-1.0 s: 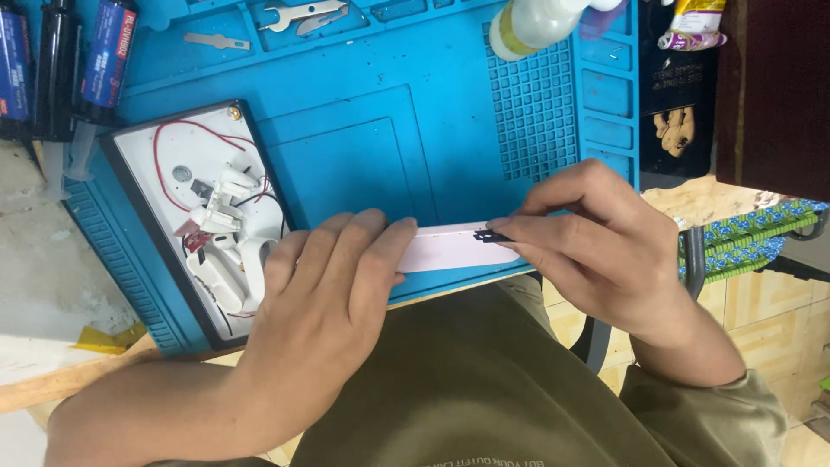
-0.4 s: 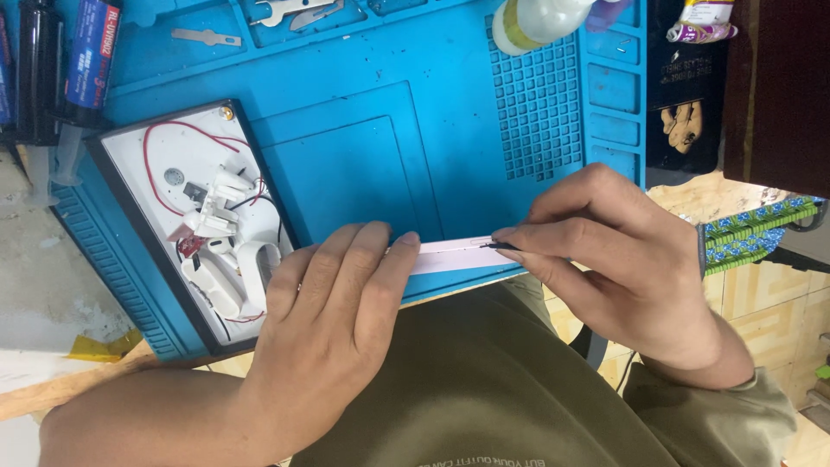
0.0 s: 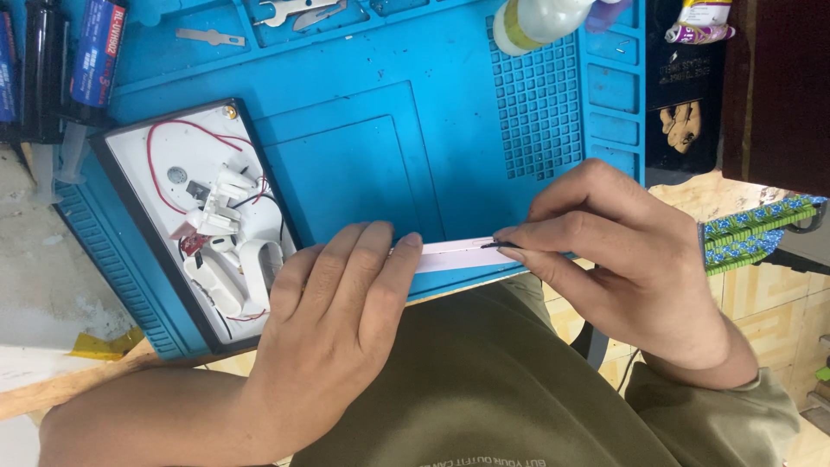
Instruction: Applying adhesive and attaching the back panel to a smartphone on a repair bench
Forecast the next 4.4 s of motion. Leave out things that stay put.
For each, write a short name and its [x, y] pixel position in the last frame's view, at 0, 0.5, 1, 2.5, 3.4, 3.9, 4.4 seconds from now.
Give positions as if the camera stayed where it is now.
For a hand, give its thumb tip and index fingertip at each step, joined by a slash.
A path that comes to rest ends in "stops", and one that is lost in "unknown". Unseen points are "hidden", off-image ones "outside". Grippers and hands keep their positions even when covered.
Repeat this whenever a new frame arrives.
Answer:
black razor blade: [501, 244] [499, 242] [490, 263] [485, 251] [483, 264] [464, 261] [464, 246]
right hand: [506, 250]/[504, 240] [505, 250]/[506, 238] [508, 258]/[498, 246] [495, 264]/[491, 252] [500, 255]/[488, 246] [469, 252]/[462, 252] [467, 255]/[473, 254]

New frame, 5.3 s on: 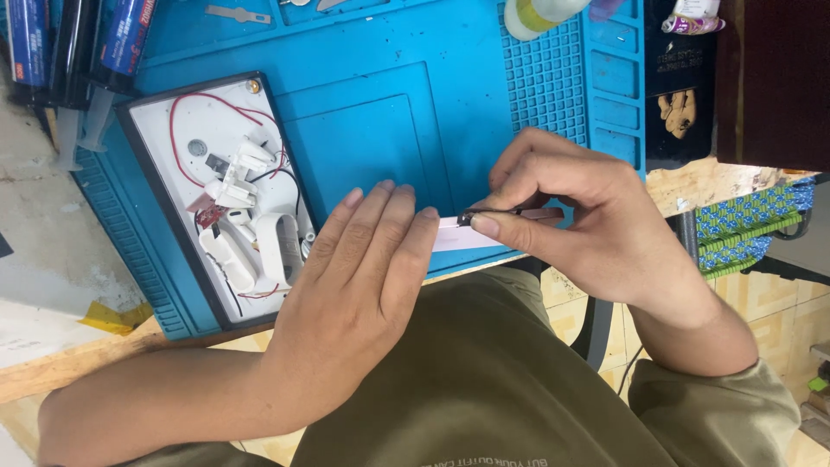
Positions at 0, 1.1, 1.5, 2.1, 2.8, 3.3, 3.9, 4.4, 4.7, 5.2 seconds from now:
pink smartphone: [447, 233] [478, 269] [478, 259] [477, 259] [479, 259] [468, 261] [432, 242] [431, 245] stops
black razor blade: [480, 214] [490, 258] [493, 251] [494, 246] [496, 245] [483, 252] [475, 252] [465, 256] [464, 250] [464, 248]
squeeze bottle with yellow band: [542, 10] [542, 10] [720, 201] [586, 311] [662, 291] [553, 58] stops
left hand: [407, 248]/[429, 217] [473, 269]/[460, 259] [473, 262]/[464, 252] [474, 252]/[464, 246] [472, 255]/[469, 243] [469, 266]/[465, 240] [426, 267]/[422, 243] [424, 257]/[408, 255] [421, 255]/[414, 254] [426, 255]/[422, 254]
right hand: [477, 227]/[488, 227] [512, 33]/outside [655, 219]/[760, 163] [556, 310]/[588, 259] [636, 320]/[668, 247] [549, 112]/[651, 0] [491, 240]/[487, 243] [486, 253]/[480, 242] [478, 251]/[477, 236] [477, 254]/[476, 245]

